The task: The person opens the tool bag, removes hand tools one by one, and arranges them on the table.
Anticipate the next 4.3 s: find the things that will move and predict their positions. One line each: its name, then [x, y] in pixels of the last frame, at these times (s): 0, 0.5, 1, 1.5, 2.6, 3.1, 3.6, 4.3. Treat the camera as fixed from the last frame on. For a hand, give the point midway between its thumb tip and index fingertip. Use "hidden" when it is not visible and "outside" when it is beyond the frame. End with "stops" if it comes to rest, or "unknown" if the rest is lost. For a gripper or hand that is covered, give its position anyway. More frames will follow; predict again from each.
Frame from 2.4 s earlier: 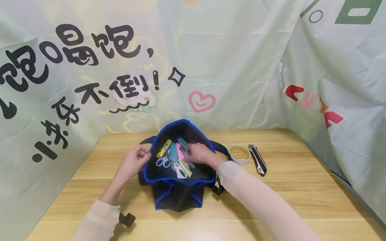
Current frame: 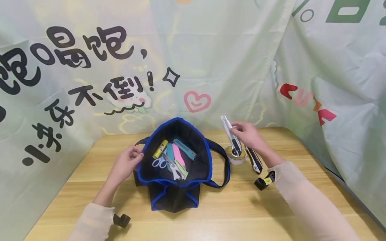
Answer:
silver and black utility knife: [232, 136] [254, 142] [267, 152] [269, 156] stops
right hand: [233, 128] [257, 134] [270, 143] [272, 148] [271, 150] [268, 152] [268, 152] [271, 146]

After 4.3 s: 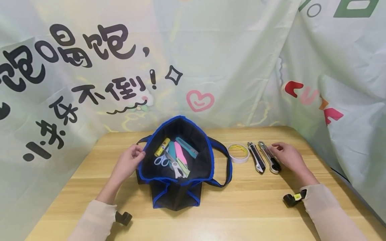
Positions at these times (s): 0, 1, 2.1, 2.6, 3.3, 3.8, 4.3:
light green scissors: [183, 168] [183, 168] [183, 168] [183, 166] [182, 159] [188, 146] [203, 140]
right hand: [275, 146] [227, 140] [186, 162] [187, 169] [185, 163] [185, 143] [202, 133]

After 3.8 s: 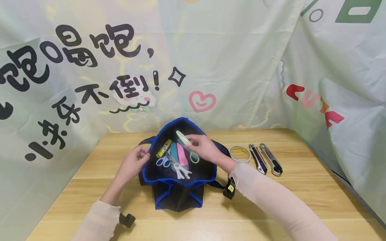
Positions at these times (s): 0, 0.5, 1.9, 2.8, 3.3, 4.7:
light green scissors: [189, 147] [205, 141] [280, 145] [286, 158] stops
right hand: [186, 144] [204, 135] [280, 138] [287, 150] [286, 153] [279, 145]

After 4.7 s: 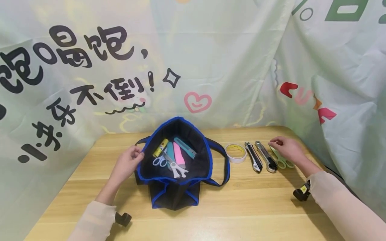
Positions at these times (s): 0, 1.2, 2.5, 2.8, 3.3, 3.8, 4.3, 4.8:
large white scissors: [174, 166] [174, 166] [174, 166] [173, 165] [173, 164] [176, 160] [180, 149] [190, 141]
right hand: [273, 143] [212, 139] [174, 165] [174, 167] [177, 166] [177, 162] [182, 143] [191, 134]

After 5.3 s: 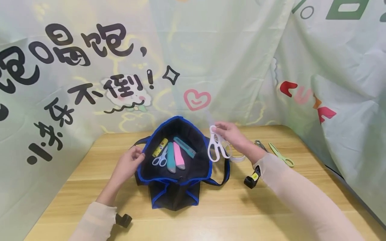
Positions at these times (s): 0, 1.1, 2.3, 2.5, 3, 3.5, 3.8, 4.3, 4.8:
large white scissors: [214, 137] [277, 139] [297, 150] [297, 151] [298, 150] [298, 152] [293, 154] stops
right hand: [216, 126] [279, 133] [301, 147] [300, 146] [298, 148] [298, 147] [299, 144] [278, 134] [242, 133]

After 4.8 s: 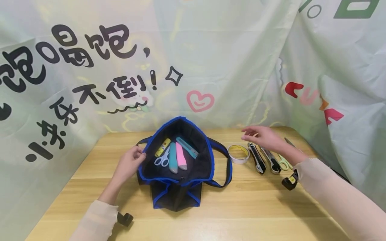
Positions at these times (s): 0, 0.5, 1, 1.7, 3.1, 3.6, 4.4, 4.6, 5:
teal utility knife with silver blade track: [187, 147] [187, 147] [187, 147] [187, 148] [181, 150] [181, 145] [199, 140] [207, 139] [228, 147]
right hand: [245, 134] [214, 135] [189, 138] [182, 135] [187, 151] [184, 144] [201, 135] [209, 135] [231, 142]

